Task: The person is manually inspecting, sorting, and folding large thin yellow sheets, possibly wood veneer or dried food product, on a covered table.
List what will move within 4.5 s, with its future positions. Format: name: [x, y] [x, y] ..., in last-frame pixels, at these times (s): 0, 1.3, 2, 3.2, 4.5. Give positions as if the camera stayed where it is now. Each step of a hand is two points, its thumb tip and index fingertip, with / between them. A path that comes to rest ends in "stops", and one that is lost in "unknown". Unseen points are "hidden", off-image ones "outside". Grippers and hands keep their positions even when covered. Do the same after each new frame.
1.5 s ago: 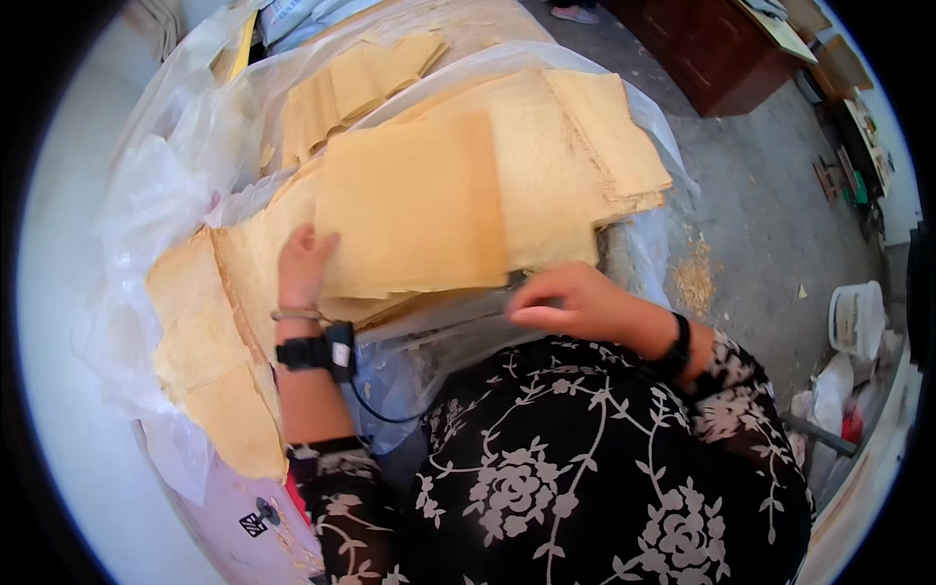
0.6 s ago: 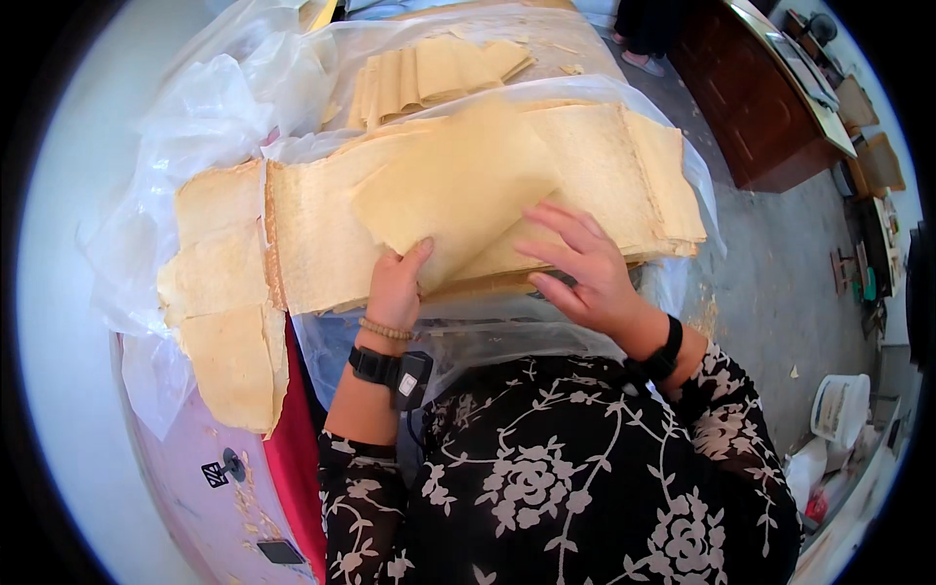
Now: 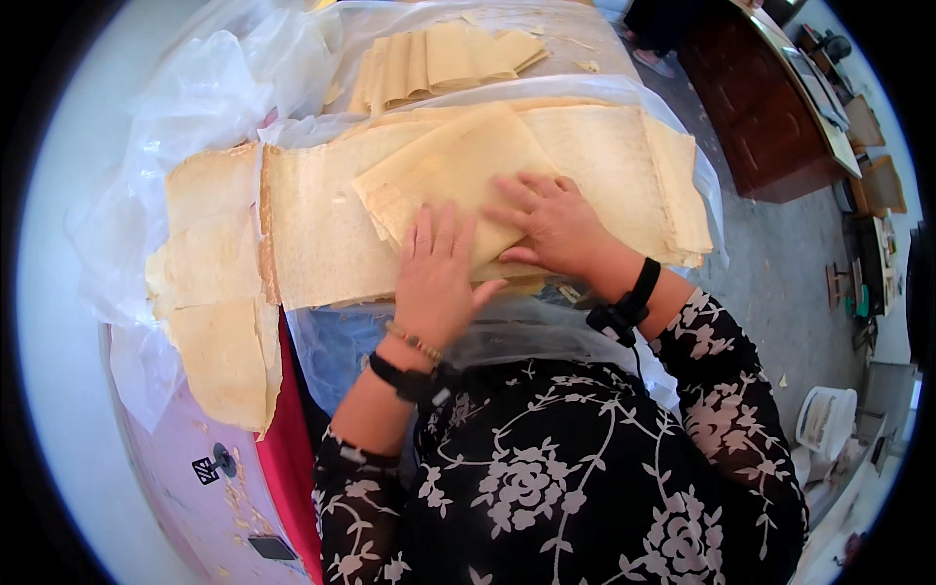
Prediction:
folded yellow sheet: [456, 183] [476, 223] [433, 35] [413, 60] [413, 60]
long yellow sheet: [344, 234] [344, 234] [344, 234] [555, 178] [524, 169]
left hand: [478, 273]/[472, 216] [510, 264]/[490, 196] [381, 81]/[376, 63] [554, 258]/[576, 220] [525, 182]/[534, 164]
right hand: [507, 250]/[489, 207] [495, 244]/[489, 190] [588, 211]/[599, 159] [660, 244]/[644, 234] [574, 201]/[590, 175]

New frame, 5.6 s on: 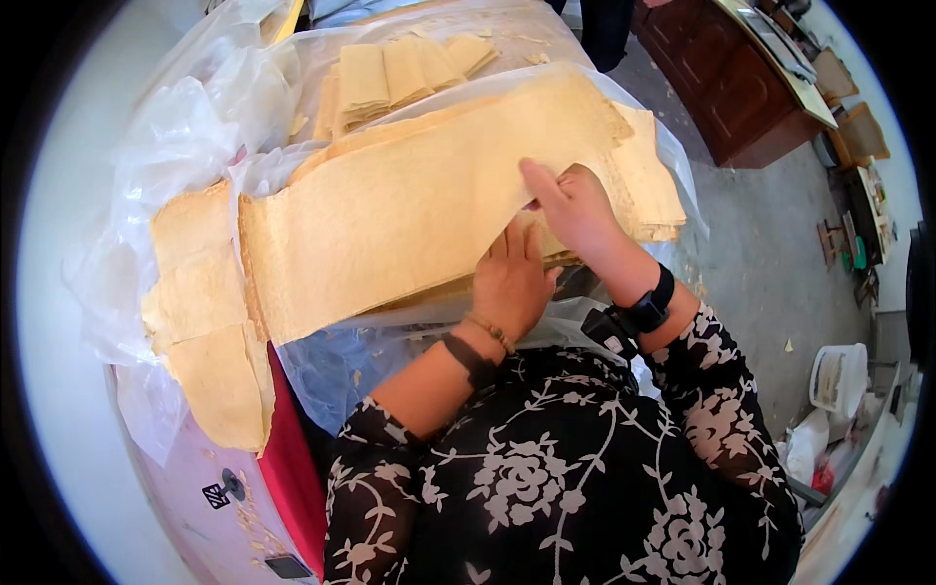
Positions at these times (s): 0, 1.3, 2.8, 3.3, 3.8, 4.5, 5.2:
long yellow sheet: [431, 205] [494, 101] [524, 199] [385, 119] [463, 229] [520, 216] [502, 204]
small yellow sheet piece: [197, 300] [197, 300] [197, 300] [207, 333] [133, 245] [509, 213] [465, 206]
left hand: [555, 268]/[542, 221] [355, 214]/[347, 197] [267, 331]/[245, 328] [228, 386]/[231, 388] [219, 300]/[204, 274] [534, 269]/[541, 235] [464, 280]/[483, 254]

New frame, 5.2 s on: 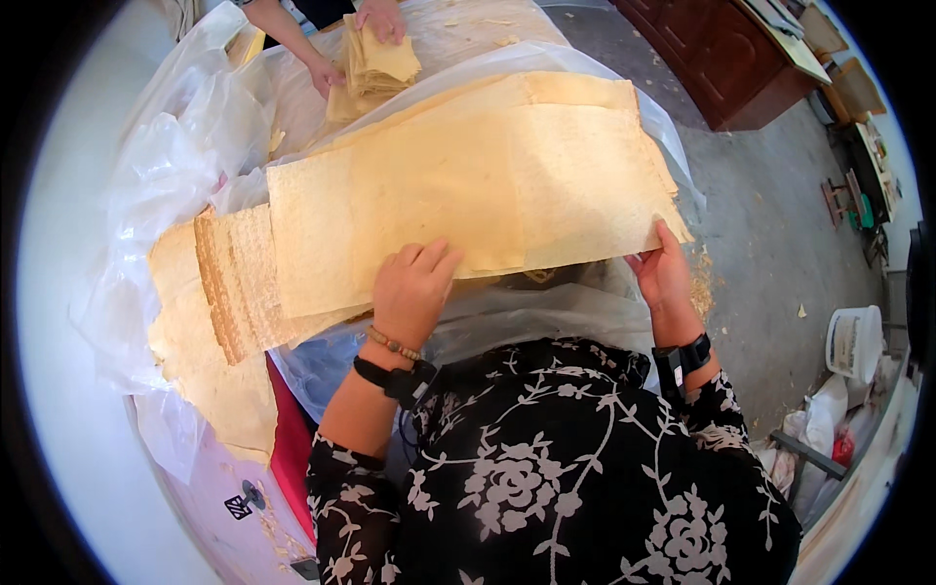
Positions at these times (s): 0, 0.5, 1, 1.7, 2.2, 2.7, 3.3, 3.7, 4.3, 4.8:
long yellow sheet: [475, 197] [415, 210] [394, 218] [413, 216] [479, 192] [475, 182] [471, 187] [482, 206] [490, 205] [498, 202]
left hand: [444, 279]/[458, 252] [455, 276]/[457, 245] [346, 260]/[323, 243] [398, 334]/[410, 326] [407, 275]/[419, 255] [419, 198]/[394, 188] [461, 246]/[460, 193] [415, 284]/[389, 199] [420, 242]/[413, 211] [442, 217]/[426, 163]
right hand: [657, 218]/[644, 209] [526, 205]/[513, 168] [382, 286]/[366, 242] [434, 314]/[406, 282] [560, 240]/[547, 231] [541, 178]/[554, 173] [560, 205]/[534, 183] [561, 195]/[550, 181] [562, 193]/[555, 189] [559, 184]/[556, 187]

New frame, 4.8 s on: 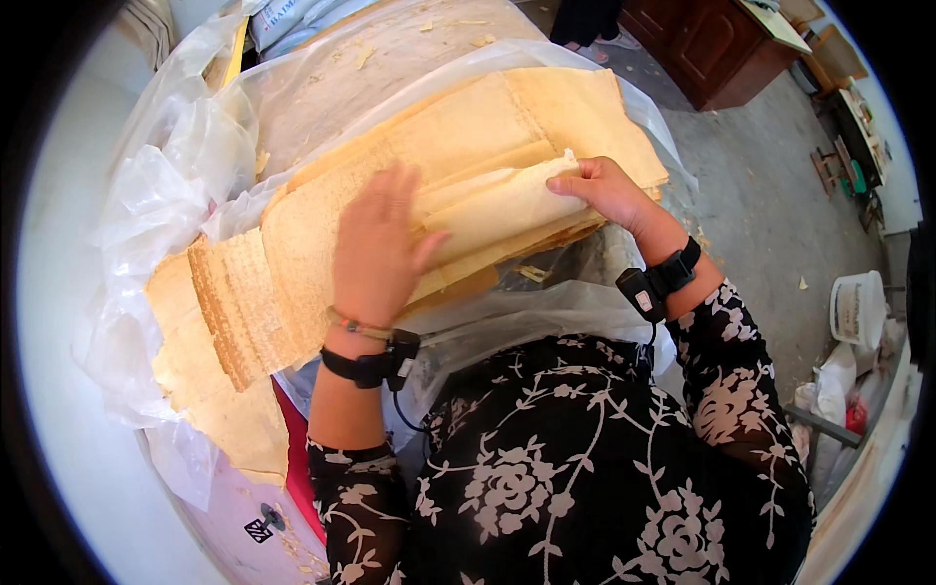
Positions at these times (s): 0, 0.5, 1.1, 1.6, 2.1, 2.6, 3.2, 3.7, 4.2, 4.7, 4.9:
long yellow sheet: [490, 205] [491, 204] [493, 204] [475, 226] [487, 158] [305, 102] [325, 109] stops
torn brown-edged sheet scrap: [234, 307] [234, 307] [234, 307] [234, 307] [234, 307] [234, 307] [234, 307] [234, 307] [163, 331] [351, 260] [366, 276]
left hand: [435, 225]/[414, 173] [461, 198]/[456, 184] [504, 244]/[479, 181] [472, 263]/[450, 203] [423, 208]/[425, 190] [295, 123]/[291, 114] [352, 114]/[350, 92] [301, 336]/[263, 328] [164, 356]/[180, 368] [323, 276]/[320, 265] [330, 290]/[325, 272]
right hand: [550, 182]/[547, 184] [540, 169]/[548, 174] [530, 158]/[550, 159] [488, 225]/[477, 177] [546, 121]/[538, 85] [533, 198]/[522, 150] [531, 183]/[523, 138] [564, 163]/[587, 155] [505, 233]/[500, 193] [464, 173]/[429, 218] [437, 212]/[435, 263]

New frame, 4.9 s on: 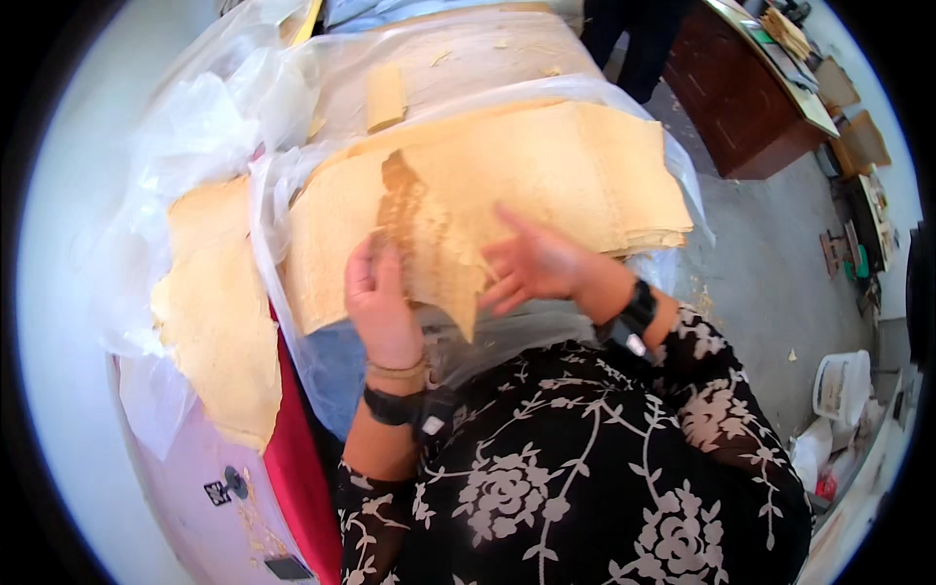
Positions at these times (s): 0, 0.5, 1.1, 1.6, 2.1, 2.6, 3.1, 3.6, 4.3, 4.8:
torn brown-edged sheet scrap: [429, 241] [435, 221] [432, 213] [429, 212] hidden hidden hidden hidden hidden hidden
long yellow sheet: [475, 175] [475, 175] [369, 239] [356, 212] [437, 197] [452, 202] [461, 193] [456, 200] [465, 196] [464, 191]
left hand: [387, 247]/[384, 230] [405, 262]/[387, 247] [306, 284]/[302, 291] [345, 218]/[342, 221] [401, 196]/[394, 184] [383, 212]/[378, 188] [414, 213]/[402, 192] [413, 263]/[404, 290] [416, 237]/[418, 255] [414, 246]/[412, 228]
right hand: [497, 205]/[475, 256] [463, 191]/[473, 175] [454, 238]/[441, 211] [447, 224]/[445, 205] [459, 188]/[468, 199] [506, 183]/[508, 191] [485, 252]/[476, 221] [474, 280]/[466, 246] [441, 282]/[455, 247] [482, 201]/[487, 213]

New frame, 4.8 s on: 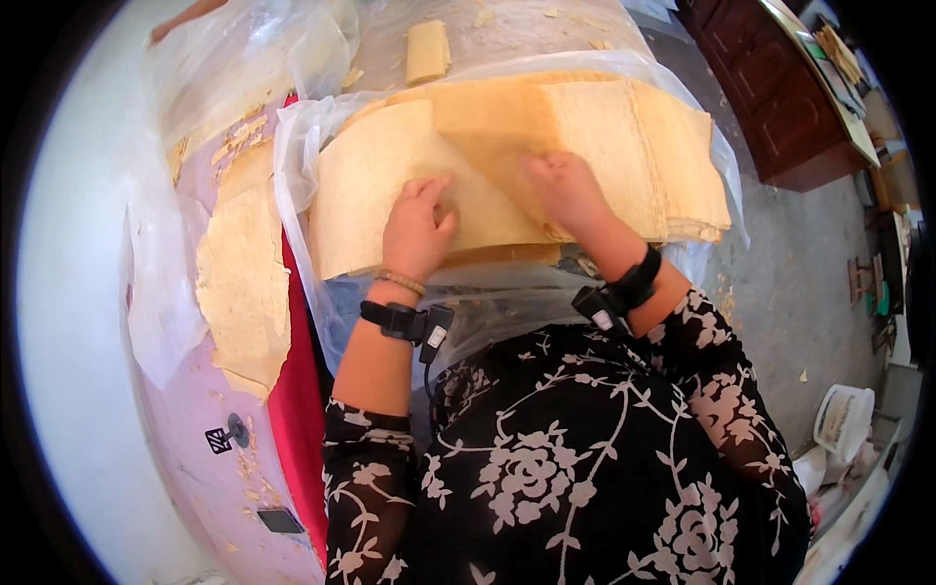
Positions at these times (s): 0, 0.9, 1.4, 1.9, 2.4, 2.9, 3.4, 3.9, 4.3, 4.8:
long yellow sheet: [505, 154] [678, 113] [720, 129] [757, 116] [540, 154] [520, 179] [475, 180] [468, 168] [452, 166] [447, 161]
left hand: [446, 205]/[446, 186] [479, 183]/[497, 151] [475, 183]/[492, 151] [475, 183]/[477, 147] [445, 171]/[423, 163] [545, 275]/[558, 228] [429, 269]/[455, 250] [410, 242]/[410, 233] [389, 184]/[366, 165] [415, 194]/[400, 157]
right hand: [522, 166]/[525, 179] [778, 129]/[760, 112] [825, 154]/[810, 132] [786, 124]/[778, 125] [470, 191]/[475, 175] [612, 251]/[600, 264] [549, 341]/[531, 331] [555, 145]/[534, 141] [537, 160]/[532, 148] [506, 212]/[485, 176]

